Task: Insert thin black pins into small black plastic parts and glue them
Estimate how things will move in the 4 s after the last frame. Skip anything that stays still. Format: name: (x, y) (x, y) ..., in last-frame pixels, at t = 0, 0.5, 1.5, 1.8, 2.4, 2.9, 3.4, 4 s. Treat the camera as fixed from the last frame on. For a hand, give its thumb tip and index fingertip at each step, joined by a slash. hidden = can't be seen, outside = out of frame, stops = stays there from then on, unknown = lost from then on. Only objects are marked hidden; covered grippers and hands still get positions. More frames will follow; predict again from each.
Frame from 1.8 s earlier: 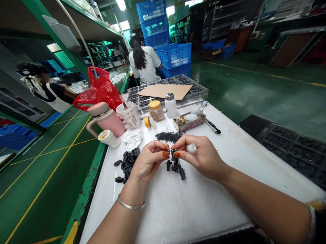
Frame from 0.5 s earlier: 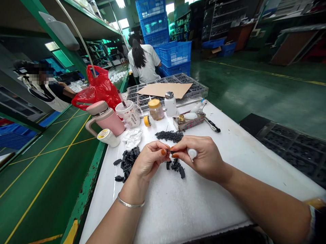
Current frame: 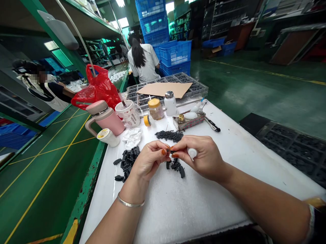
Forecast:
white squeeze glue bottle: (192, 153) (192, 153) (190, 154) (191, 155) (192, 152) (190, 146) (183, 155) (201, 138)
small black plastic part: (171, 152) (171, 153) (169, 154) (169, 155) (171, 155) (172, 151) (177, 165) (189, 169)
left hand: (169, 150)/(166, 150) (166, 145)/(166, 151) (168, 146)/(167, 153) (167, 149)/(166, 155) (167, 149)/(166, 155) (163, 142)/(165, 150) (131, 130)/(135, 138) (147, 163)/(148, 160)
right hand: (179, 153)/(173, 153) (179, 153)/(173, 151) (178, 153)/(172, 153) (181, 156)/(172, 154) (176, 154)/(173, 153) (174, 151)/(173, 150) (182, 162)/(176, 164) (199, 145)/(200, 147)

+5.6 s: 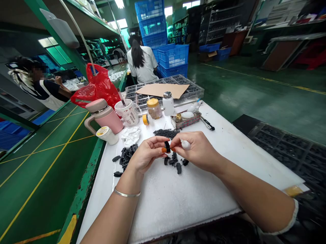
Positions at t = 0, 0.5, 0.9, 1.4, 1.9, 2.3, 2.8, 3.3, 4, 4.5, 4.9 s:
white squeeze glue bottle: (185, 144) (188, 144) (185, 144) (182, 147) (182, 148) (180, 149) (185, 139) (188, 146) (184, 136) (188, 137) (197, 132)
small black plastic part: (168, 147) (167, 146) (167, 146) (167, 145) (168, 145) (168, 146) (170, 143) (168, 141) (156, 143) (154, 142) (148, 135)
left hand: (168, 150)/(169, 140) (168, 150)/(166, 142) (168, 150)/(166, 142) (168, 150)/(167, 142) (169, 150)/(167, 142) (170, 151)/(168, 143) (171, 147)/(171, 141) (167, 144)/(167, 139) (160, 145)/(155, 139) (157, 144)/(152, 138) (152, 139)/(147, 132)
right hand: (175, 148)/(172, 148) (176, 146)/(170, 144) (174, 147)/(173, 145) (176, 148)/(174, 147) (177, 148)/(174, 148) (177, 149)/(174, 149) (175, 143)/(175, 143) (177, 145)/(175, 144) (177, 141)/(177, 142) (189, 142)/(185, 144) (197, 138)/(196, 136)

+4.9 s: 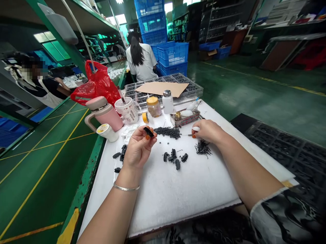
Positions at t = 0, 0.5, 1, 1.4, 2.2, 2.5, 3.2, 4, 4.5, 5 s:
white squeeze glue bottle: (196, 129) (198, 135) (186, 147) (183, 145) (180, 138) (183, 134) (181, 136) stops
small black plastic part: (148, 132) (155, 134) (159, 135) (163, 136) (163, 134) (164, 135) (158, 134) (159, 134) (160, 135) (162, 137)
thin black pin: hidden (175, 133) (169, 141) (169, 141) (168, 139) (169, 139) (167, 138) (166, 139) stops
left hand: (153, 136)/(147, 129) (158, 138)/(154, 130) (162, 139)/(158, 133) (164, 139)/(161, 133) (162, 138)/(162, 133) (163, 138)/(165, 135) (159, 136)/(159, 131) (160, 137)/(159, 132) (161, 138)/(160, 134) (162, 139)/(161, 135)
right hand: (196, 135)/(194, 134) (181, 136)/(177, 133) (175, 144)/(171, 143) (176, 145)/(171, 144) (171, 140)/(173, 140) (169, 139)/(172, 144) (170, 139)/(174, 143) (168, 140)/(173, 146) (167, 144)/(170, 140) (168, 141)/(171, 146)

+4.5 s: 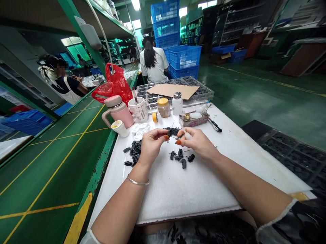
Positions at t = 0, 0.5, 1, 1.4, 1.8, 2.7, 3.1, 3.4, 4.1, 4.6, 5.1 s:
white squeeze glue bottle: (187, 136) (188, 136) (187, 137) (188, 137) (187, 137) (189, 133) (196, 129) (191, 138) (193, 139) (194, 140) (190, 143)
small black plastic part: (169, 134) (171, 136) (171, 134) (168, 133) (168, 135) (160, 129) (169, 136) (171, 140) (170, 140) stops
thin black pin: (175, 139) (176, 140) (174, 139) (174, 138) (174, 140) (176, 137) (182, 132) (176, 141) stops
left hand: (170, 136)/(169, 132) (171, 138)/(170, 134) (172, 137)/(170, 133) (169, 137)/(166, 133) (171, 140)/(167, 134) (164, 132)/(158, 131) (171, 138)/(168, 135) (172, 144)/(170, 138) (169, 139)/(168, 135) (169, 139)/(169, 135) (170, 141)/(171, 137)
right hand: (175, 142)/(178, 139) (177, 139)/(179, 145) (176, 142)/(177, 141) (176, 140)/(179, 143) (177, 141)/(179, 145) (180, 138)/(179, 141) (184, 131)/(184, 134) (178, 143)/(177, 144) stops

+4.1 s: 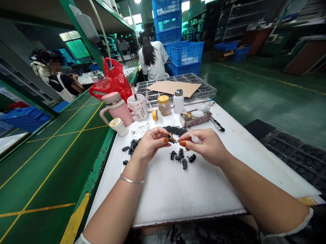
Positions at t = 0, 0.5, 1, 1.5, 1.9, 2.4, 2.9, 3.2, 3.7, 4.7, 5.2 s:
white squeeze glue bottle: (196, 139) (196, 140) (192, 143) (191, 138) (192, 136) (192, 135) (191, 137) (189, 136) (192, 137) (196, 138) (195, 135)
small black plastic part: (171, 140) (170, 139) (169, 141) (169, 143) (169, 141) (168, 140) (167, 139) (168, 138) (168, 140) (155, 130) (160, 132)
left hand: (170, 138)/(169, 134) (169, 139)/(170, 134) (171, 141)/(172, 136) (171, 143)/(171, 138) (171, 140)/(171, 135) (170, 140)/(170, 135) (169, 139)/(169, 134) (170, 140)/(171, 135) (170, 140)/(171, 135) (154, 130)/(153, 125) (160, 133)/(158, 127)
right hand: (180, 143)/(179, 144) (182, 142)/(181, 143) (181, 144)/(180, 142) (178, 142)/(180, 147) (179, 145)/(184, 137) (180, 139)/(183, 142) (177, 145)/(181, 143) (178, 141)/(182, 147) (179, 142)/(181, 141) (193, 144)/(191, 143) (190, 140)/(187, 142)

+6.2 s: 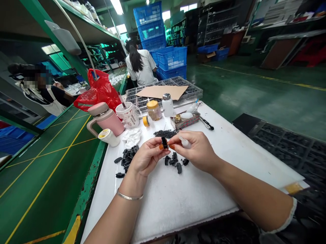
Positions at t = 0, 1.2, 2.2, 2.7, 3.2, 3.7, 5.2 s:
white squeeze glue bottle: (185, 142) (182, 140) (186, 126) (185, 129) (191, 124) stops
left hand: (165, 147)/(164, 141) (169, 147)/(166, 143) (161, 142)/(160, 139) (161, 143)/(160, 140) (164, 143)/(161, 141) stops
right hand: (173, 145)/(169, 144) (171, 146)/(173, 144) (178, 128)/(176, 120) (181, 128)/(182, 121) (185, 126)/(187, 123) (185, 127)/(185, 124) (184, 128)/(186, 126)

